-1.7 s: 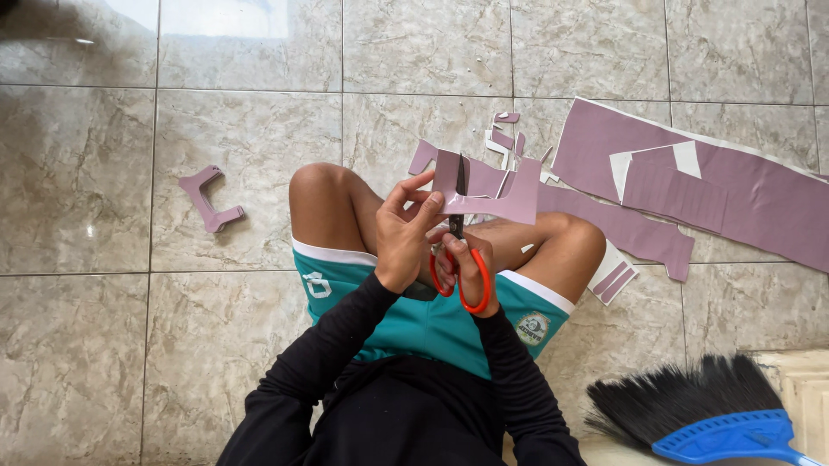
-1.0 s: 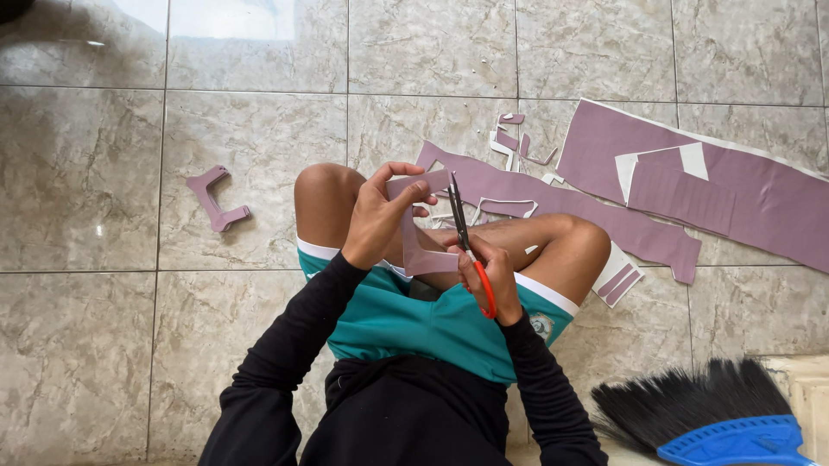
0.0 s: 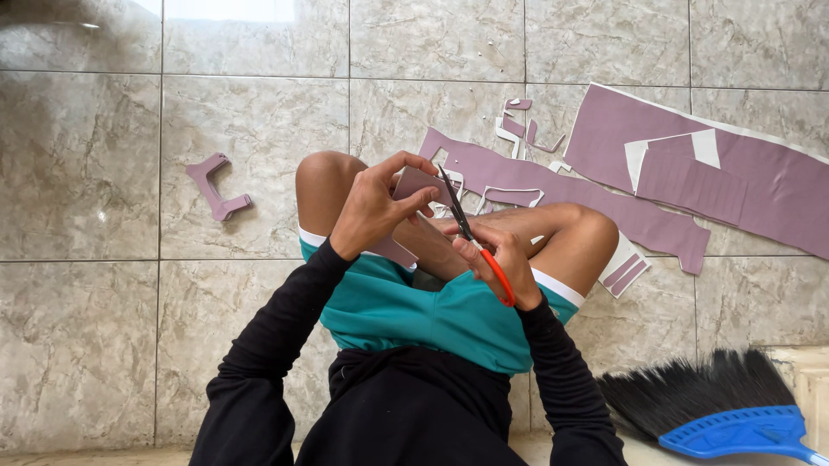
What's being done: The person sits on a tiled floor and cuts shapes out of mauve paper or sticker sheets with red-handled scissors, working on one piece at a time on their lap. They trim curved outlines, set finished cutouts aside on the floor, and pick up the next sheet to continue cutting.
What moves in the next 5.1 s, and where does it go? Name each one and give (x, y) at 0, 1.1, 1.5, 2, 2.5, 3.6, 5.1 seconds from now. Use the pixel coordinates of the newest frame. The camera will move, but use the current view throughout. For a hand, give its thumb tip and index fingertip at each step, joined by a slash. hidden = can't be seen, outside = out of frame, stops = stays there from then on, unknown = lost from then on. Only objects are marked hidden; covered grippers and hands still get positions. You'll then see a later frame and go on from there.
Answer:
mauve U-shaped cutout: (404, 210) (396, 154) (390, 158) (395, 160) (409, 191) (414, 199) (436, 146)
left hand: (434, 193)/(434, 173) (429, 171)/(412, 135) (427, 180)/(416, 134) (432, 183)/(422, 138) (437, 190)/(432, 174) (440, 201)/(437, 180) (429, 189)/(428, 154)
right hand: (456, 241)/(446, 232) (452, 233)/(460, 219) (448, 237)/(434, 224) (448, 236)/(444, 246) (451, 231)/(436, 223) (453, 231)/(437, 228) (445, 241)/(443, 246)

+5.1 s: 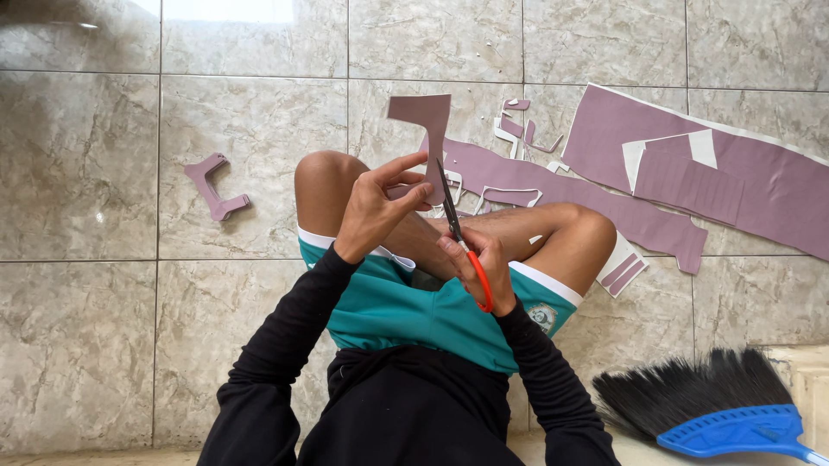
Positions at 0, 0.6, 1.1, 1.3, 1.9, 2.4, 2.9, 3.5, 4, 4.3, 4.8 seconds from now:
red-handled scissors: (461, 242) (460, 236) (457, 239) (462, 240) (462, 245) (456, 227) (459, 231) (461, 241) (458, 221) (460, 224) (467, 236)
mauve U-shaped cutout: (434, 145) (437, 160) (436, 182) (439, 189) (442, 217) (449, 224) (443, 234) (418, 222) (412, 210) (405, 202) (401, 187)
left hand: (428, 188)/(427, 153) (435, 194)/(437, 171) (433, 193)/(431, 164) (437, 204)/(436, 171) (428, 189)/(425, 167) (437, 198)/(434, 180) (436, 208)/(431, 174) (419, 206)/(407, 164) (442, 194)/(434, 158) (436, 188)/(422, 156) (430, 189)/(434, 161)
right hand: (444, 241)/(441, 245) (446, 234)/(435, 240) (439, 237)/(434, 241) (443, 236)/(441, 248) (442, 240)/(428, 238) (440, 233)/(426, 239) (450, 231)/(434, 226) (446, 241)/(437, 247) (446, 216)/(435, 207) (449, 218)/(433, 223) (450, 236)/(450, 241)

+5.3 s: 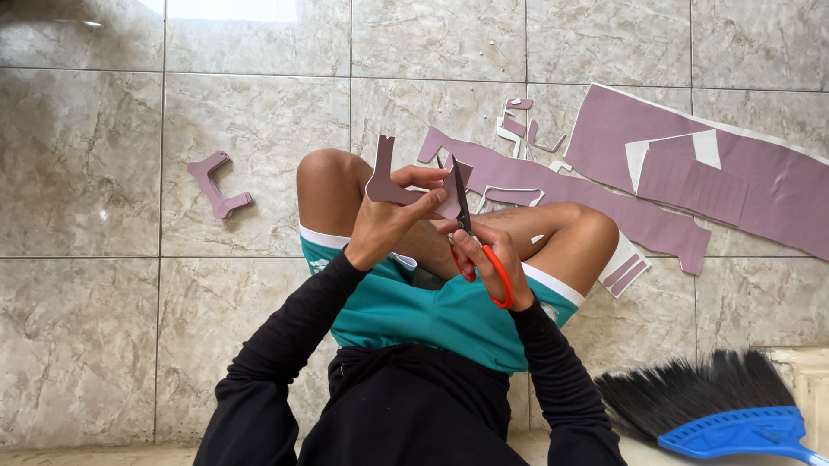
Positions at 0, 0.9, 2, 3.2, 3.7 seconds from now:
red-handled scissors: (468, 233) (481, 222) (342, 250) (484, 215) (464, 215)
mauve U-shaped cutout: (412, 198) (426, 204) (191, 182) (203, 190) (203, 190)
left hand: (440, 196)/(445, 175) (454, 194)/(454, 173) (229, 167)/(175, 156) (417, 150)/(416, 141) (407, 155)/(408, 145)
right hand: (460, 231)/(441, 234) (476, 219)/(457, 240) (328, 251)/(337, 271) (484, 209)/(469, 223) (458, 208)/(447, 221)

